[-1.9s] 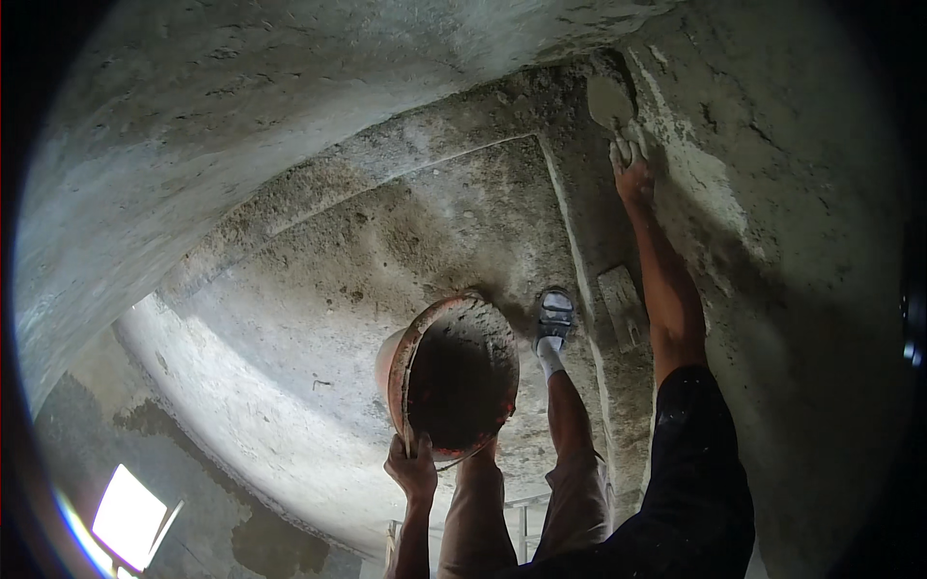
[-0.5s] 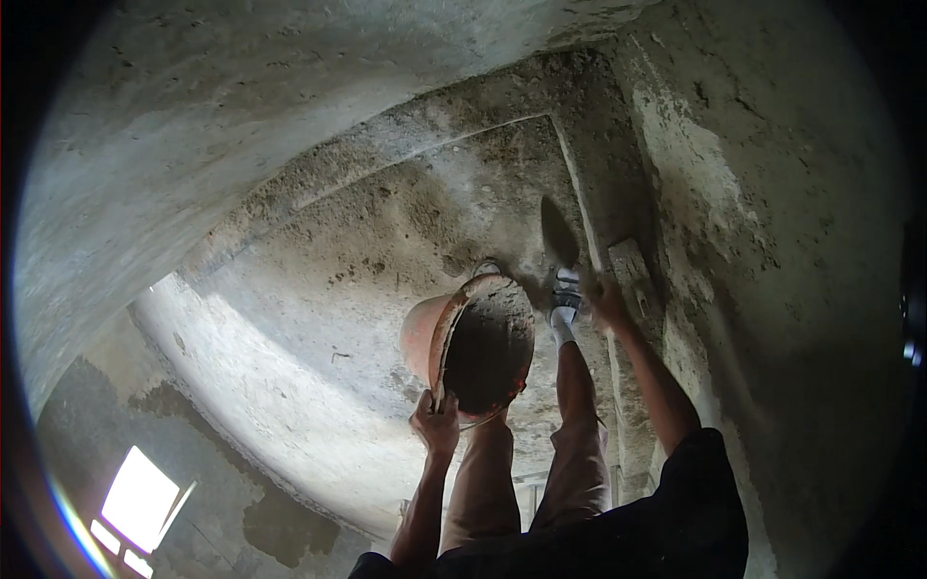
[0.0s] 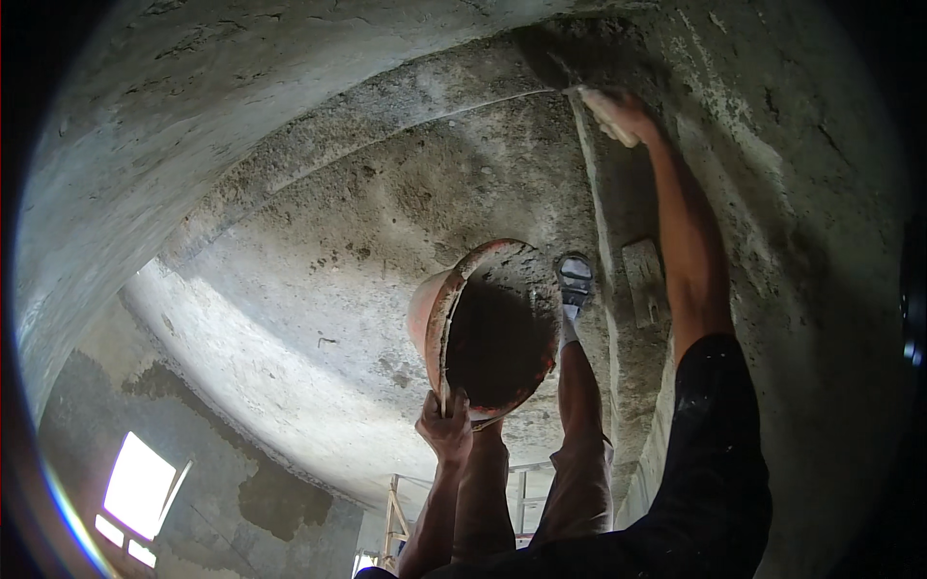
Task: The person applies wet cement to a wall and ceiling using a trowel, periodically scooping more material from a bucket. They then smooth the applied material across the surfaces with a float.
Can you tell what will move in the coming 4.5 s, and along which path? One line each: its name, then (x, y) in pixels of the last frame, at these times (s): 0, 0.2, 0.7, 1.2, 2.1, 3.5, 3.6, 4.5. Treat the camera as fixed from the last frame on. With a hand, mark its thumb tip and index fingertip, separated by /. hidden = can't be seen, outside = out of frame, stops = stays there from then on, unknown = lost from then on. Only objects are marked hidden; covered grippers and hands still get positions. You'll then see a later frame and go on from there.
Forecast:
orange mortar bucket: (485, 331) (476, 332) (469, 340) (480, 338) (501, 336) (476, 341) (471, 346) (413, 403)
pointed steel trowel: (561, 72) (582, 73) (598, 108) (645, 83) (627, 72) (624, 108) (614, 110) (291, 436)
left hand: (459, 392)/(450, 406) (459, 392)/(450, 402) (456, 400)/(446, 416) (463, 402)/(452, 414) (482, 400)/(473, 404) (455, 402)/(444, 417) (448, 405)/(437, 418) (391, 438)/(384, 443)
right hand: (584, 93)/(583, 99) (612, 96)/(601, 105) (629, 129)/(611, 138) (657, 109)/(639, 113) (635, 99)/(623, 114) (624, 155)/(648, 150) (615, 169)/(638, 165) (363, 419)/(349, 397)

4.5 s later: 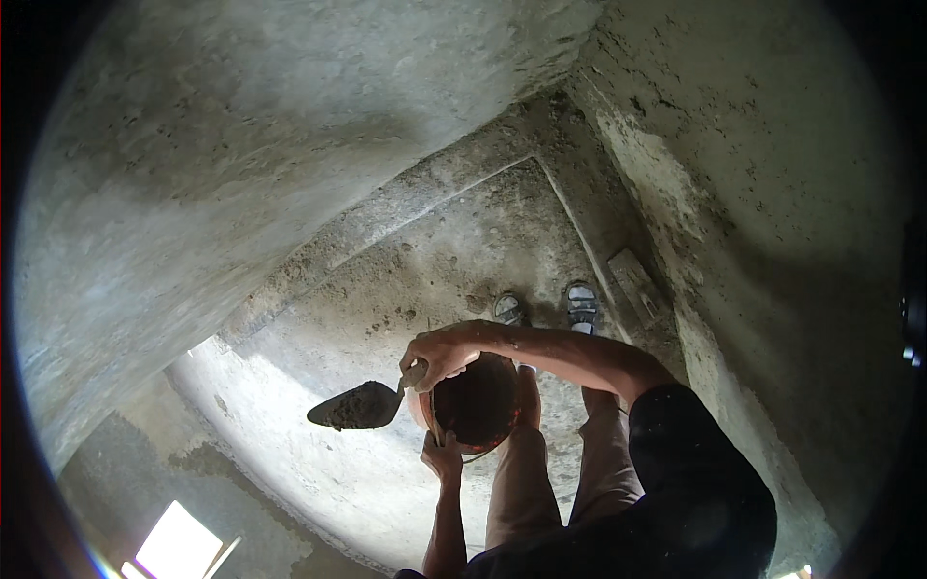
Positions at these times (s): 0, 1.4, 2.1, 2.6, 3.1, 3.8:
orange mortar bucket: (466, 401) (529, 322) (512, 358) (517, 357) (528, 342) (524, 327)
pointed steel trowel: (371, 402) (583, 122) (430, 300) (615, 188) (587, 216) (575, 123)
left hand: (451, 432)/(444, 439) (527, 372)/(523, 372) (506, 392)/(499, 402) (517, 398)/(509, 403) (529, 387)/(520, 384) (524, 373)/(515, 382)
right hand: (427, 381)/(416, 373) (586, 142)/(602, 135) (487, 310)/(482, 298) (620, 209)/(616, 213) (600, 243)/(609, 232) (585, 145)/(589, 160)

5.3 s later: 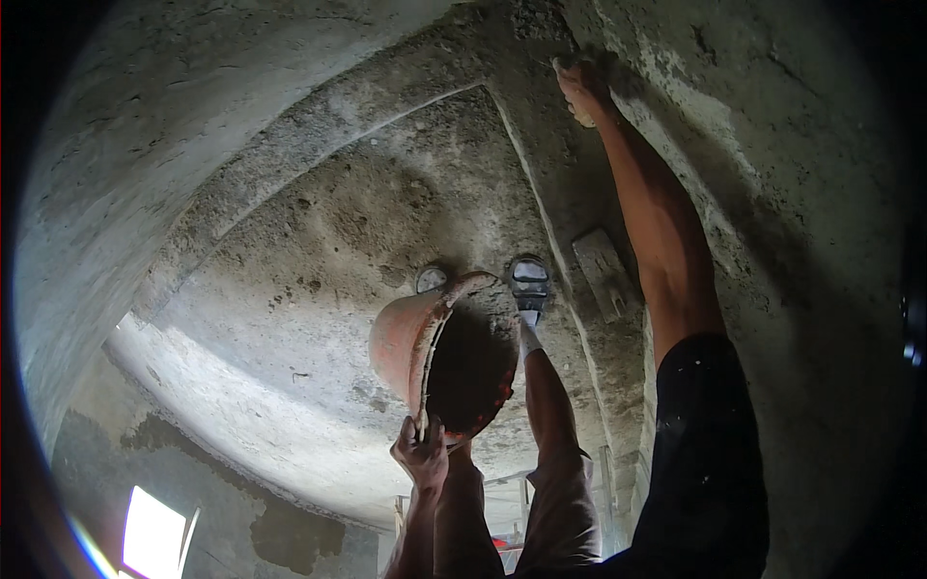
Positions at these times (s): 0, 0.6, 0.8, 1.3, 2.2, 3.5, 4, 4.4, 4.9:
orange mortar bucket: (445, 355) (438, 364) (429, 390) (421, 389) (445, 350) (466, 403) (451, 391) (445, 375) (448, 367)
pointed steel trowel: (545, 35) (410, 168) (287, 341) (578, 203) (550, 38) (623, 274) (577, 308) (581, 282) (604, 252)
left hand: (434, 420)/(423, 432) (432, 424)/(421, 435) (422, 434)/(412, 445) (419, 445)/(409, 458) (440, 410)/(431, 423) (456, 450)/(448, 453) (445, 437)/(436, 444) (417, 430)/(407, 446) (411, 423)/(400, 436)
right hand: (561, 67)/(565, 92) (478, 213)/(491, 195) (371, 355)/(373, 327) (589, 229)/(584, 222) (561, 59)/(583, 68) (626, 335)/(637, 322) (579, 356)/(598, 331) (567, 345)/(585, 331) (588, 311)/(607, 301)

